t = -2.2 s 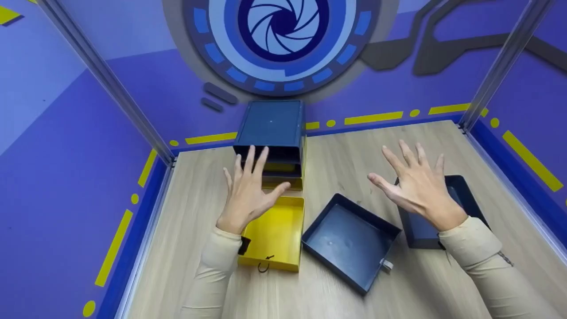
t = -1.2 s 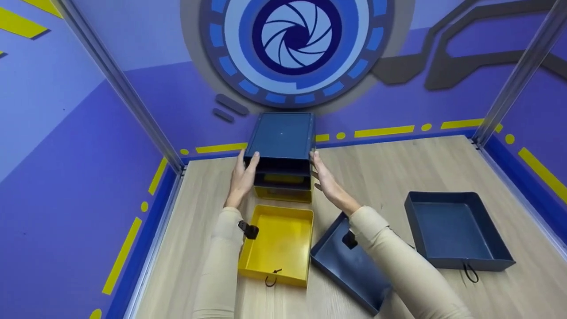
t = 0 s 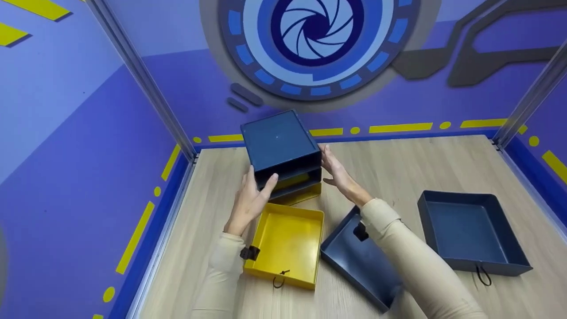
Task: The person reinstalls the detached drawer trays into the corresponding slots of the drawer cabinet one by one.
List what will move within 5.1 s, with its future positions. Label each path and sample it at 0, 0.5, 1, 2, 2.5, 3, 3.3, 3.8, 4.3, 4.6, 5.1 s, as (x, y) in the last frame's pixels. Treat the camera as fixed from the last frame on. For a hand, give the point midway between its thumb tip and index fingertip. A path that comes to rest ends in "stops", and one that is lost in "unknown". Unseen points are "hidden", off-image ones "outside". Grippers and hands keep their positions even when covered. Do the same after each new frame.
yellow drawer tray: (286, 245) (286, 245) (285, 241) (295, 235) (301, 228) (302, 227) (303, 226) (303, 225) (300, 222) (299, 221) (297, 219)
left hand: (266, 173) (258, 156) (258, 155) unknown
right hand: (325, 149) (287, 250) (281, 283) (311, 268) (323, 255) (326, 254) (328, 252) (328, 248) (323, 245) (322, 242) (319, 239)

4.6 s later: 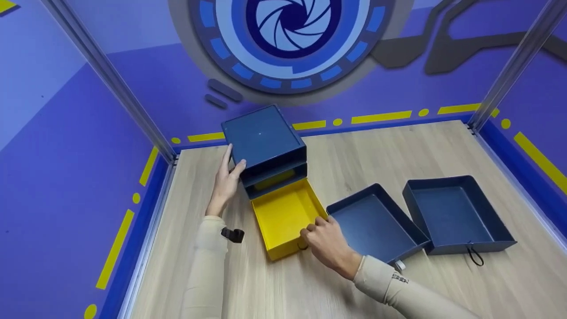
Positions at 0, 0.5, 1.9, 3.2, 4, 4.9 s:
yellow drawer tray: (289, 218) (286, 217) (278, 211) (282, 205) (277, 197) (274, 196)
right hand: (313, 236) (309, 234) (300, 226) (290, 219) (284, 203) (282, 197)

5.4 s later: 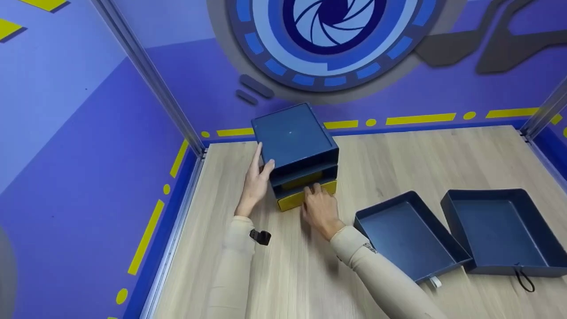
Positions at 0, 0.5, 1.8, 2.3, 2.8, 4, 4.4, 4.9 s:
dark blue drawer cabinet: (296, 152) (295, 152) (302, 171) (302, 180) (303, 187) stops
yellow drawer tray: (304, 197) (377, 266) stops
blue drawer tray with white tab: (412, 237) (412, 237) (412, 237) (412, 237) (413, 244) (409, 244) (383, 249) (370, 253)
left hand: (269, 154) (269, 156) (273, 180) (277, 191) (295, 202) (272, 187) stops
right hand: (308, 200) (326, 194) (451, 261) (438, 284) (432, 281) (430, 287) (410, 291) (399, 293)

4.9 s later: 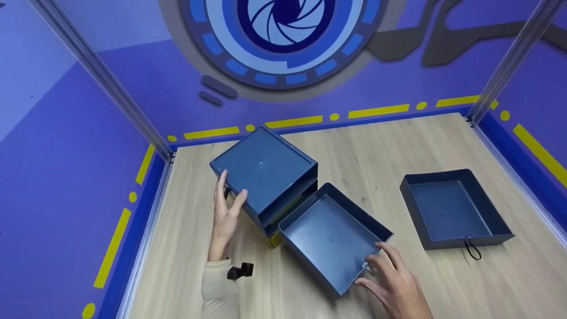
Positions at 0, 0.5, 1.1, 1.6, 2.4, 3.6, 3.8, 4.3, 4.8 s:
blue drawer tray with white tab: (334, 238) (326, 240) (320, 236) (316, 232) (313, 230) (308, 224) (307, 223) (305, 221) (303, 218)
right hand: (363, 274) (356, 276) (348, 271) (341, 264) (342, 254) (332, 242) (330, 241) (325, 237) (319, 232)

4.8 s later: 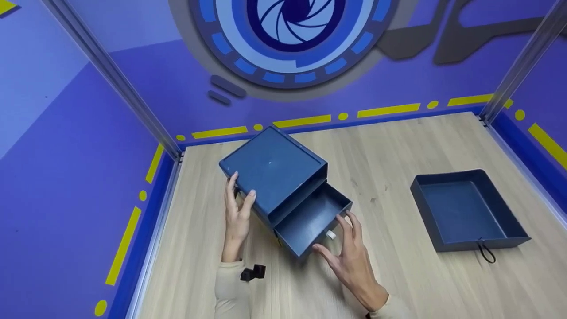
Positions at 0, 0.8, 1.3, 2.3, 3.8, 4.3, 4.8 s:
blue drawer tray with white tab: (312, 219) (308, 215) (306, 214) (303, 211) (300, 208) stops
right hand: (328, 233) (320, 226) (316, 223) (308, 219) (328, 216) (360, 216) (398, 221)

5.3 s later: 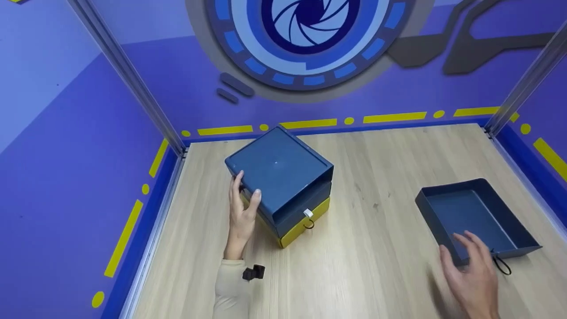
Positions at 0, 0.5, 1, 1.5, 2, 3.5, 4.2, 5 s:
blue drawer tray with black loop: (476, 222) (475, 222) (475, 221) (474, 222) (460, 223) (379, 225) (345, 232) (333, 229)
right hand: (450, 244) (504, 258) (494, 258) (479, 265) (467, 267) (397, 279) (367, 287) (350, 281)

